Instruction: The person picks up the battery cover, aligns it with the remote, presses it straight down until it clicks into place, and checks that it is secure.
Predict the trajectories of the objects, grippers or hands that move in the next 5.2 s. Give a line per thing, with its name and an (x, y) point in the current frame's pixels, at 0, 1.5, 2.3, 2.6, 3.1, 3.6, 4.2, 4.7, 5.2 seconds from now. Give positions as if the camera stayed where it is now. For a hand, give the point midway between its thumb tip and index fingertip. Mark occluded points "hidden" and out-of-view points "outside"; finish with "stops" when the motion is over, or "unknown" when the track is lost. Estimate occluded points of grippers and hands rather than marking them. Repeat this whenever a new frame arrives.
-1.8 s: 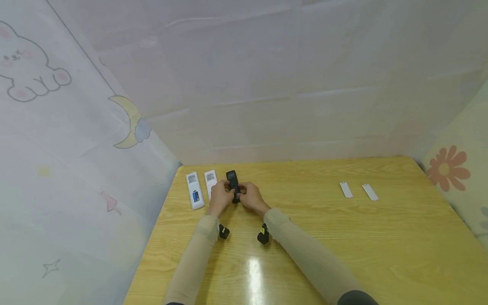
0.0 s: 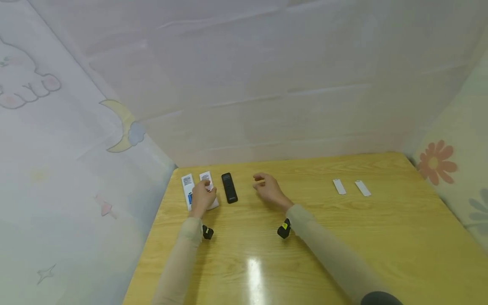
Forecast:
right hand: (257, 182) (303, 168) (326, 170) (336, 172) (341, 177) stops

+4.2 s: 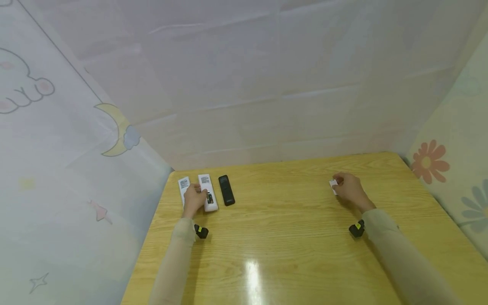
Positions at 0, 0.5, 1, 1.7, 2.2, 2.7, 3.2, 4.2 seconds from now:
white remote control: (208, 192) (208, 192) (209, 191) (210, 190) (212, 189) (216, 189) (221, 189) (231, 190)
white battery cover: (334, 186) (335, 186) (333, 185) (332, 183) (331, 180) (331, 180) (327, 183) (321, 178)
left hand: (206, 188) (207, 188) (207, 188) (209, 187) (211, 183) (215, 183) (219, 184) (231, 184)
right hand: (339, 183) (340, 182) (338, 181) (336, 178) (336, 174) (337, 174) (334, 176) (328, 172)

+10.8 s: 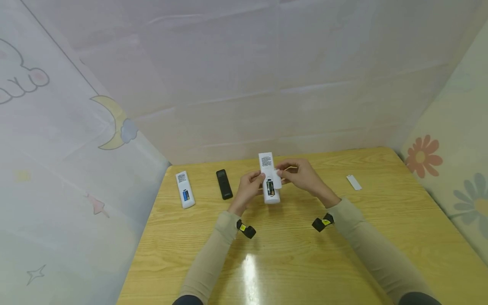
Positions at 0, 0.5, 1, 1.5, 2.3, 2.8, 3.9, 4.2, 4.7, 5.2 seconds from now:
right hand: (282, 171) (281, 172) (281, 173) (279, 175) (279, 178) stops

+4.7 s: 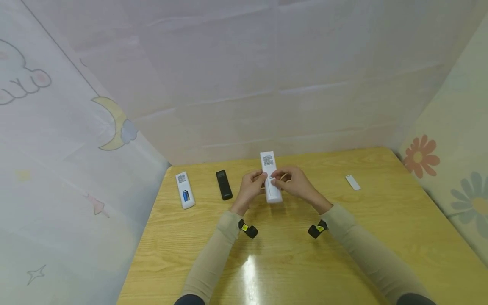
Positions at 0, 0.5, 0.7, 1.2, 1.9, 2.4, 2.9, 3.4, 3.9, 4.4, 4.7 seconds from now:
white remote control: (271, 177) (271, 177) (272, 176) (272, 176) (272, 176) (272, 176) (273, 176) (273, 175) (267, 174) (263, 175) (260, 175)
white battery cover: (273, 186) (273, 186) (273, 186) (274, 186) (274, 186) (275, 186) (275, 186) (274, 186) (268, 185) (265, 185) (263, 186)
left hand: (270, 172) (271, 172) (271, 171) (271, 170) (272, 171) (272, 171) (273, 170) (272, 170) (266, 169) (262, 169) (260, 169)

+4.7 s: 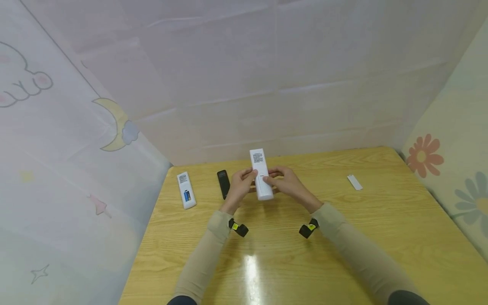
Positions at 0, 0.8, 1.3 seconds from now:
white remote control: (261, 175) (253, 174) (243, 175)
white battery cover: (263, 186) (255, 185) (246, 186)
left hand: (260, 169) (251, 170) (242, 171)
right hand: (270, 176) (264, 180) (253, 181)

